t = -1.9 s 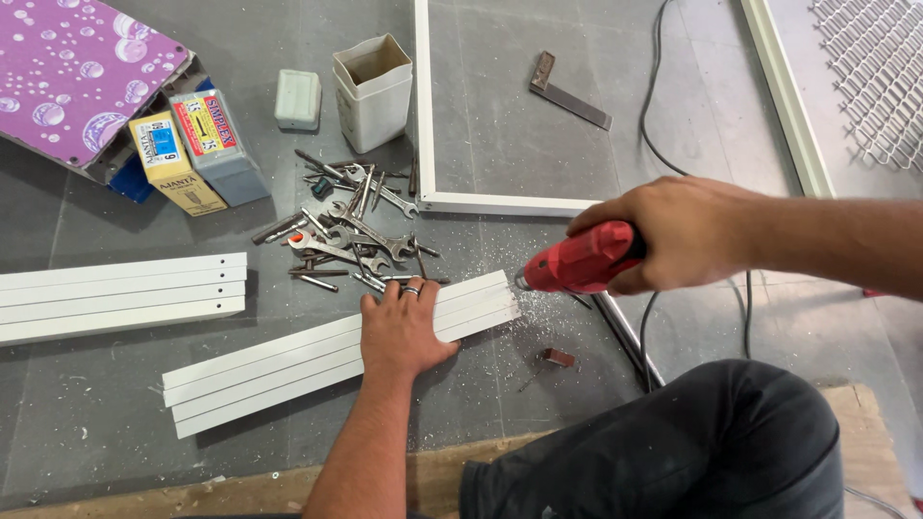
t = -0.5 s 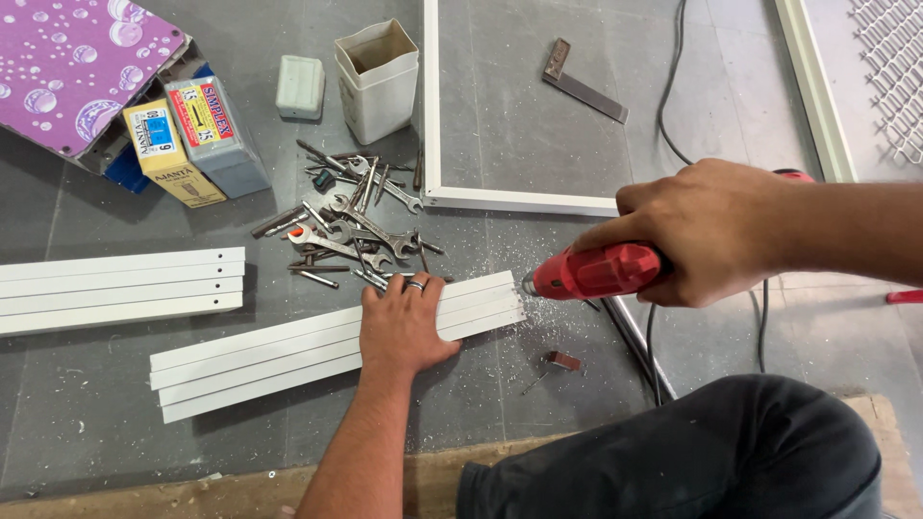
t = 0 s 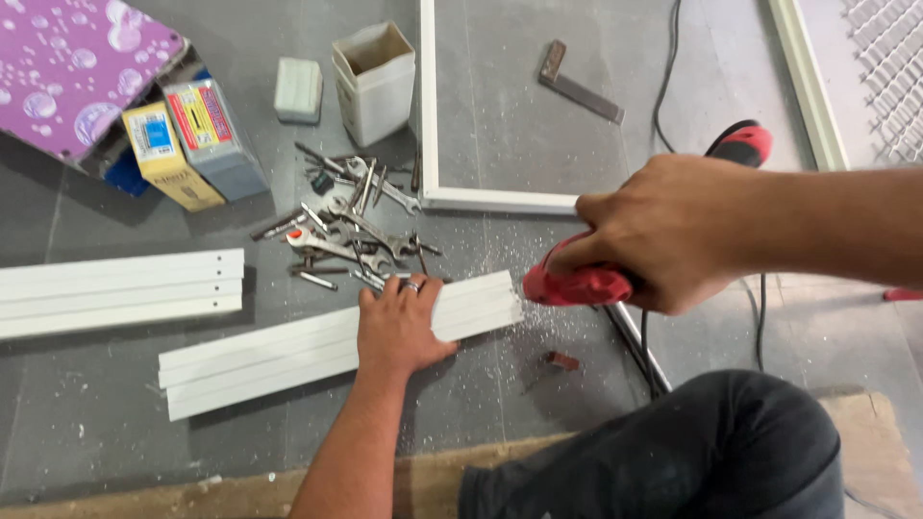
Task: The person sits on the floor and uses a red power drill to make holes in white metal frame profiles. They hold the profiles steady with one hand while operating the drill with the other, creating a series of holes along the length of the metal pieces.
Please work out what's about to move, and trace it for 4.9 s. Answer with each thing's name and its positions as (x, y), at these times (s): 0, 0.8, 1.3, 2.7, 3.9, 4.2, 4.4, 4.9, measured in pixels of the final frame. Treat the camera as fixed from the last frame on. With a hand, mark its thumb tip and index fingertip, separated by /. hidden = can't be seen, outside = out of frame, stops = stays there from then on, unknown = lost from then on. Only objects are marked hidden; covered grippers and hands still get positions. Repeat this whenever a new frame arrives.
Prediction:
red power drill: (584, 281) (613, 234) (629, 247) (616, 261) (595, 259) (577, 266) (582, 275) (573, 263)
left hand: (449, 350)/(435, 283) (451, 349)/(425, 284) (435, 299)/(410, 272) (460, 352)/(409, 290) (457, 351)/(418, 289) stops
right hand: (616, 294)/(554, 269) (643, 280)/(601, 197) (661, 292)/(632, 219) (642, 303)/(612, 232) (608, 294)/(597, 237) (598, 306)/(572, 237) (610, 323)/(571, 246) (588, 307)/(567, 237)

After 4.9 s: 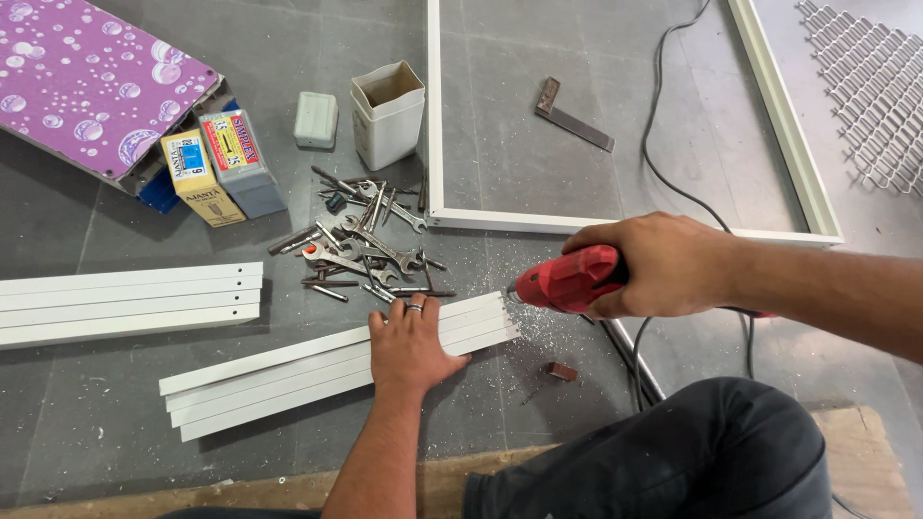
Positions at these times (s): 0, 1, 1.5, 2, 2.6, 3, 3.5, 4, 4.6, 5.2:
right hand: (589, 320)/(568, 258) (592, 327)/(568, 260) (604, 326)/(570, 262) (621, 321)/(572, 259) (624, 315)/(566, 260) (624, 313)/(556, 265) (622, 309)/(553, 272) (623, 306)/(551, 274) (630, 305)/(553, 275) (631, 310)/(551, 284)

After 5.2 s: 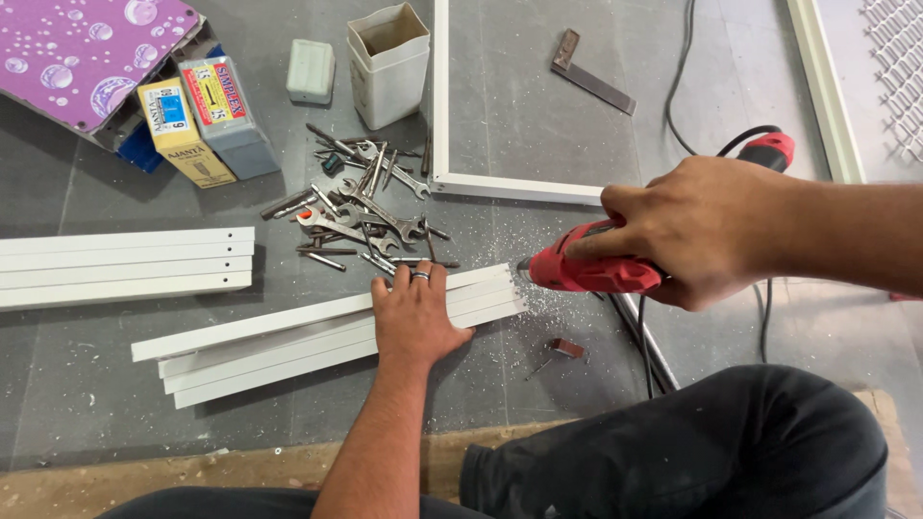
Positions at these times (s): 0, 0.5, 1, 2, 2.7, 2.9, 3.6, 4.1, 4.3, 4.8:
red power drill: (594, 267) (589, 267) (561, 265) (602, 156) (568, 180) (572, 177) (565, 172) (584, 164) (593, 163) (553, 240)
bundle of white metal profiles: (339, 334) (335, 335) (344, 346) (339, 352) (325, 346) (328, 349) (331, 352) (333, 349) (336, 347) (340, 343)
right hand: (650, 287)/(564, 257) (630, 293)/(556, 254) (605, 266)/(546, 239) (549, 276)/(517, 258) (526, 299)/(498, 279) (529, 296)/(500, 276) (534, 289)/(502, 269) (550, 280)/(517, 265) (551, 275)/(520, 257) (603, 251)/(566, 242)

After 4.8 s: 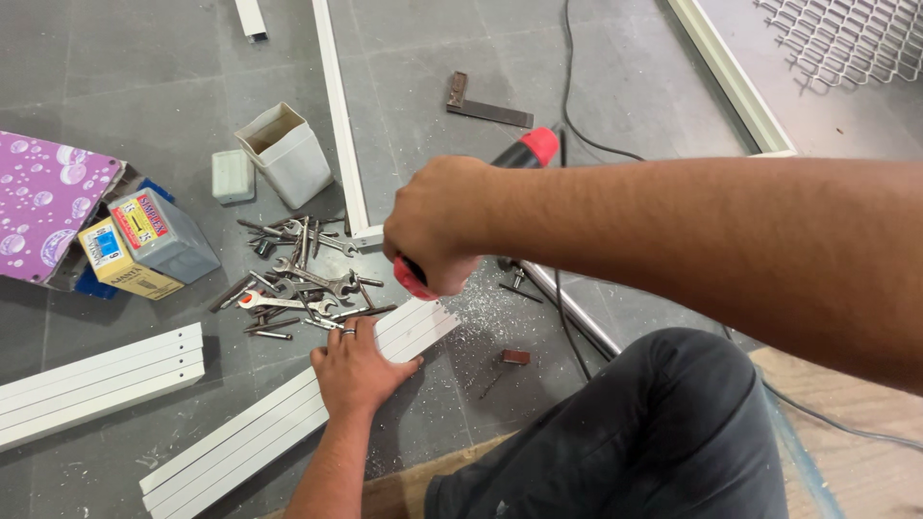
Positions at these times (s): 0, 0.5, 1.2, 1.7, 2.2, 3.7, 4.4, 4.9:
red power drill: (418, 274) (415, 266) (435, 247) (446, 243) (453, 236) (522, 223) (492, 251) (484, 249)
right hand: (462, 272)/(438, 271) (453, 271)/(427, 264) (480, 255)/(434, 237) (488, 259)/(447, 231) (494, 248)/(451, 218) (556, 255)/(513, 194) (528, 289)/(482, 228) (514, 283)/(474, 221)

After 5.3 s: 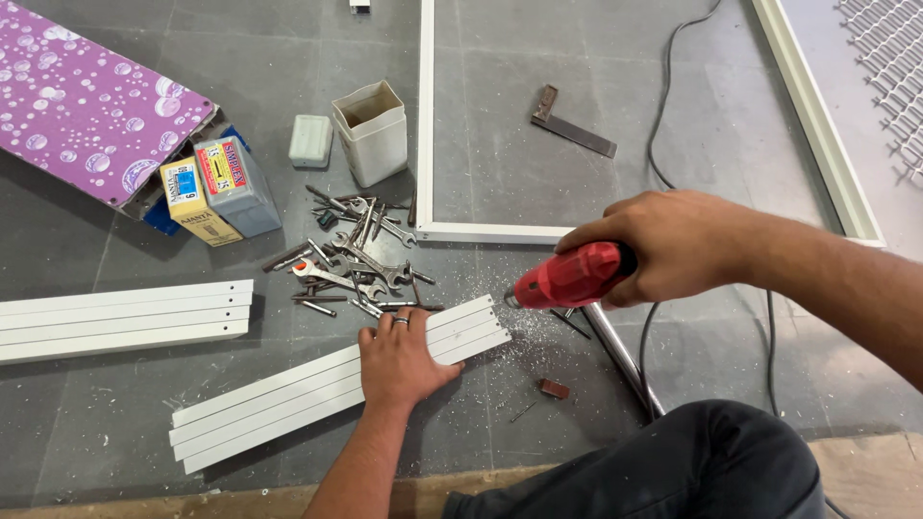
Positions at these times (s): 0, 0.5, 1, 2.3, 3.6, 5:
red power drill: (571, 277) (561, 273) (527, 278) (567, 246) (559, 274) (622, 277)
bundle of white metal profiles: (342, 383) (343, 384) (341, 386) (338, 381) (340, 382) (188, 295)
left hand: (459, 369)/(424, 318) (459, 373)/(422, 318) (456, 369)/(422, 318) (456, 371)/(421, 317) (458, 377)/(421, 320) (199, 277)/(204, 278)
right hand: (601, 319)/(564, 247) (589, 312)/(550, 248) (561, 290)/(505, 267) (577, 263)/(564, 228) (576, 310)/(556, 249) (643, 270)/(622, 268)

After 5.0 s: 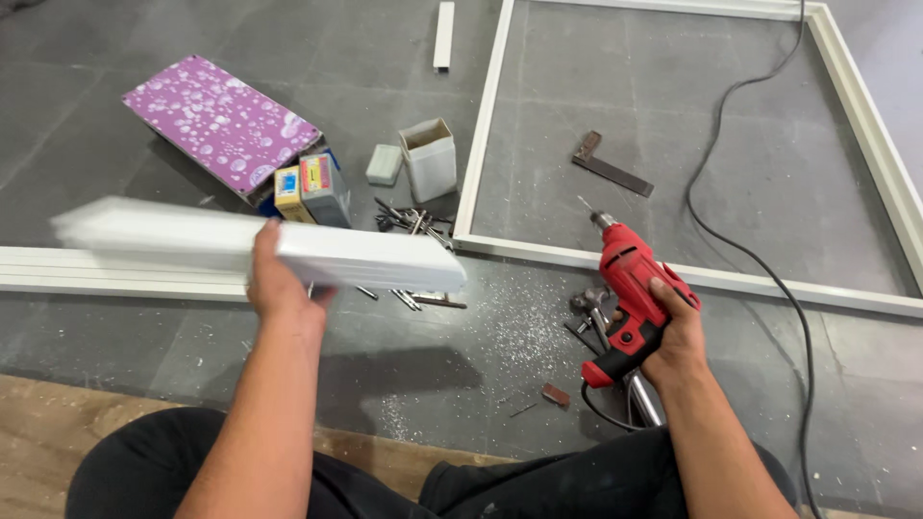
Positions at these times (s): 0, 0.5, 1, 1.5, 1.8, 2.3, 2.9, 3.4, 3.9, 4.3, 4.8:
red power drill: (635, 288) (624, 283) (619, 281) (617, 288) (611, 285) (607, 283) (606, 282) (609, 282) (618, 277) (601, 281) (566, 311)
bundle of white metal profiles: (267, 245) (362, 352) (359, 339) (363, 343) (363, 338) (362, 340) (357, 341) (359, 341) (360, 332) (357, 339) (356, 343)
left hand: (274, 230)/(282, 238) (352, 317)/(326, 388) (359, 290)/(285, 313) (437, 363)/(427, 303) (455, 358)/(436, 294) (498, 352)/(500, 292) (493, 345)/(506, 321) (491, 349)/(502, 324) (478, 355)/(478, 280) (470, 350)/(449, 292) (466, 351)/(451, 296)
right hand: (654, 281)/(639, 282) (641, 280)/(629, 279) (638, 278)/(623, 278) (636, 283)/(621, 285) (628, 282)/(615, 281) (624, 279)/(609, 283) (624, 279)/(610, 282) (626, 278)/(610, 280) (634, 276)/(623, 274) (603, 299)/(615, 261) (578, 344)/(577, 284)

